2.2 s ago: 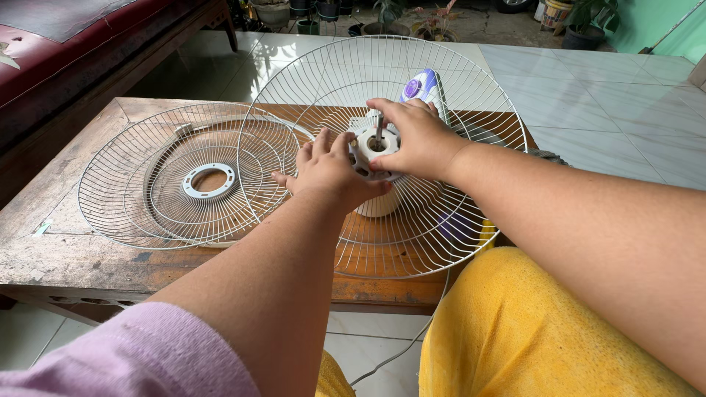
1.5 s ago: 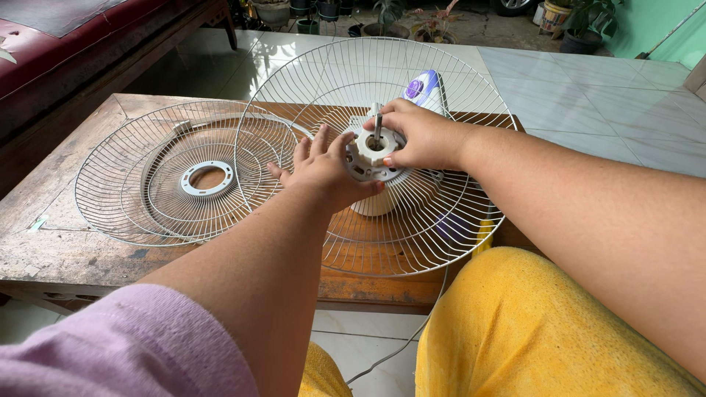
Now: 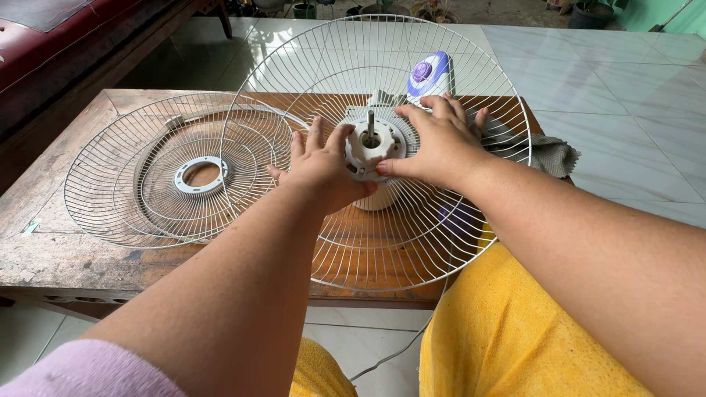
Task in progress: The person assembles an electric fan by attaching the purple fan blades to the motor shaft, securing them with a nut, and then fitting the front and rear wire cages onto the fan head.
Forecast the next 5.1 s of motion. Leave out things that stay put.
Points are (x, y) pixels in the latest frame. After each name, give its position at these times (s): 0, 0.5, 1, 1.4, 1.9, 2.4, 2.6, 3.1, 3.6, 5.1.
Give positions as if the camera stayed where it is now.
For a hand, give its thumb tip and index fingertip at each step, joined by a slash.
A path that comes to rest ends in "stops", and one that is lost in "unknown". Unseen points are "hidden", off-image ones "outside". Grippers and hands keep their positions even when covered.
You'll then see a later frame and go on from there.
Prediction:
left hand: (380, 195)/(349, 126) (379, 196)/(347, 130) (381, 194)/(344, 125) (383, 194)/(346, 134) (390, 191)/(346, 131) (386, 190)/(347, 142) (386, 184)/(340, 115) (389, 191)/(357, 123) (389, 189)/(352, 125) (388, 191)/(346, 132)
right hand: (379, 176)/(401, 109) (381, 161)/(380, 121) (378, 158)/(347, 90) (367, 162)/(360, 87) (366, 166)/(385, 122) (380, 160)/(370, 97) (377, 161)/(384, 82) (380, 164)/(388, 121) (375, 158)/(386, 97) (371, 163)/(355, 73)

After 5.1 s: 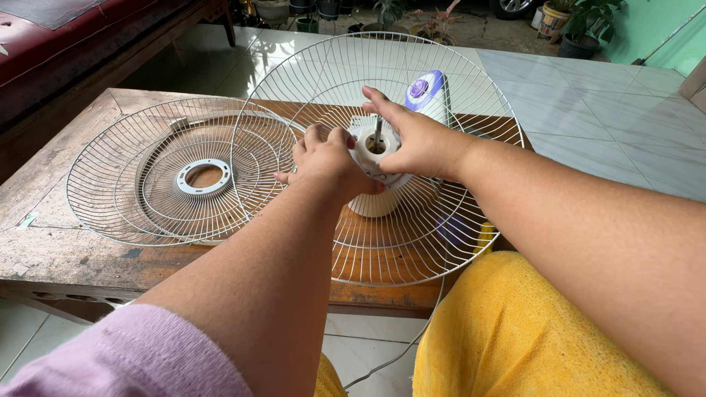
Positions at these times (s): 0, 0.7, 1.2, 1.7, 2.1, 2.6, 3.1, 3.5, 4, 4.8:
white wire rear fan cage: (376, 154) (375, 153) (374, 159) (370, 140) (351, 44) (374, 21) (365, 121) (354, 100) (380, 132) (381, 149)
white plastic lock nut: (376, 146) (378, 73) (550, 78) (536, 90) (516, 136) (494, 106) (536, 80) (522, 99) (539, 96) (535, 102)
left hand: (387, 196)/(348, 139) (385, 196)/(342, 129) (238, 168)/(188, 153) (222, 171)/(229, 171) (270, 157)/(260, 149) (308, 58)/(283, 112) (191, 146)/(219, 138) (219, 163)/(236, 163) (211, 140)/(235, 151) (245, 178)/(257, 192)
right hand: (372, 169)/(360, 83) (373, 99)/(370, 44) (518, 86)/(545, 80) (509, 114)/(508, 97) (524, 75)/(499, 113) (498, 82)/(489, 83) (543, 9)/(520, 54) (494, 115)/(500, 93) (524, 74)/(519, 65) (510, 118)/(508, 108)

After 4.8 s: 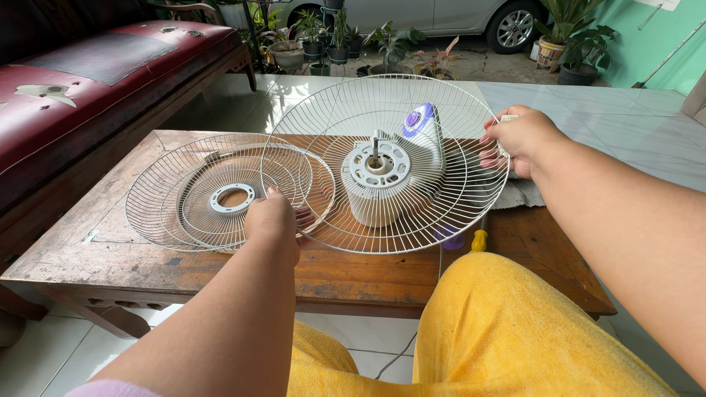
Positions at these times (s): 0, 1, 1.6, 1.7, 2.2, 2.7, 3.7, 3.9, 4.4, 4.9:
white plastic lock nut: (507, 120) (498, 112) (394, 158) (396, 161) (395, 159) (392, 157) stops
left hand: (270, 189)/(279, 202) (263, 187)/(273, 202) (267, 187)/(275, 201) (267, 188)/(270, 201) (370, 176)/(350, 147) (386, 184)/(368, 150) (382, 173)/(373, 150) (383, 183)/(366, 144) (385, 174)/(369, 150) (385, 175)/(372, 152)
right hand: (488, 134)/(486, 126) (484, 115)/(501, 101) (388, 172)/(372, 153) (387, 176)/(376, 154) (389, 182)/(383, 124) (392, 177)/(385, 140) (399, 181)/(386, 150) (402, 180)/(387, 150) (393, 177)/(385, 146) (402, 175)/(387, 148)

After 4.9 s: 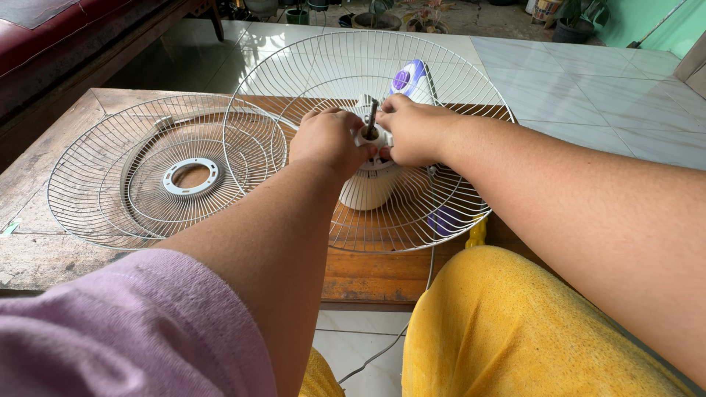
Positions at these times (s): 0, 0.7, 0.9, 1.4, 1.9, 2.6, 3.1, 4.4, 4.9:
white plastic lock nut: (382, 137) (385, 77) (376, 99) (371, 128) stops
left hand: (377, 155)/(360, 126) (378, 163)/(360, 129) (382, 170)/(359, 124) (387, 166)/(344, 85) (384, 167)/(339, 68) (389, 165)/(338, 73) (390, 167)/(338, 72) (377, 177)/(354, 112) (377, 184)/(353, 114)
right hand: (397, 154)/(378, 120) (380, 91)/(386, 45) (374, 120)/(369, 71) (375, 147)/(356, 89) (378, 148)/(351, 95) (358, 131)/(387, 111) (404, 114)/(387, 78) (362, 149)/(395, 122) (371, 155)/(387, 119)

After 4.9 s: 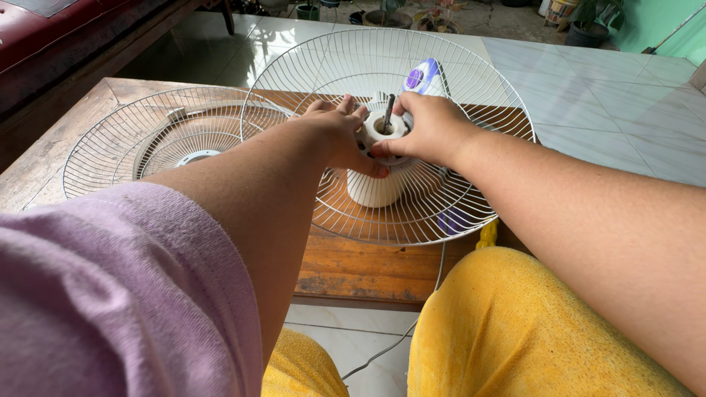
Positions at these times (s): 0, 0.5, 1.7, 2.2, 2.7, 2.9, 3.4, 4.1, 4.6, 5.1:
right hand: (382, 154)/(398, 119) (395, 146)/(396, 120) (393, 150)/(388, 108) (390, 159)/(409, 129) (381, 162)/(414, 143) (398, 156)/(378, 107) (391, 159)/(403, 111) (398, 161)/(390, 122) stops

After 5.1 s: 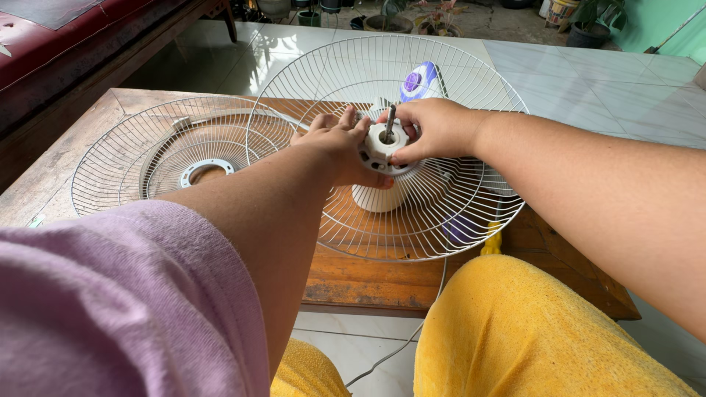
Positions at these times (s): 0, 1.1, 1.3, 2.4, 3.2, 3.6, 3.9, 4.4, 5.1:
left hand: (393, 194)/(368, 118) (392, 194)/(365, 119) (393, 195)/(366, 119) (392, 195)/(367, 118) (393, 170)/(374, 131) (410, 161)/(362, 127) (410, 160)/(362, 127) (403, 169)/(369, 123) (401, 188)/(360, 120)
right hand: (397, 163)/(392, 126) (402, 160)/(402, 131) (395, 162)/(412, 134) (392, 182)/(397, 109) (386, 188)/(400, 121) (492, 95)/(494, 93) (505, 112)/(497, 118) (405, 160)/(397, 110) (381, 165)/(382, 128)

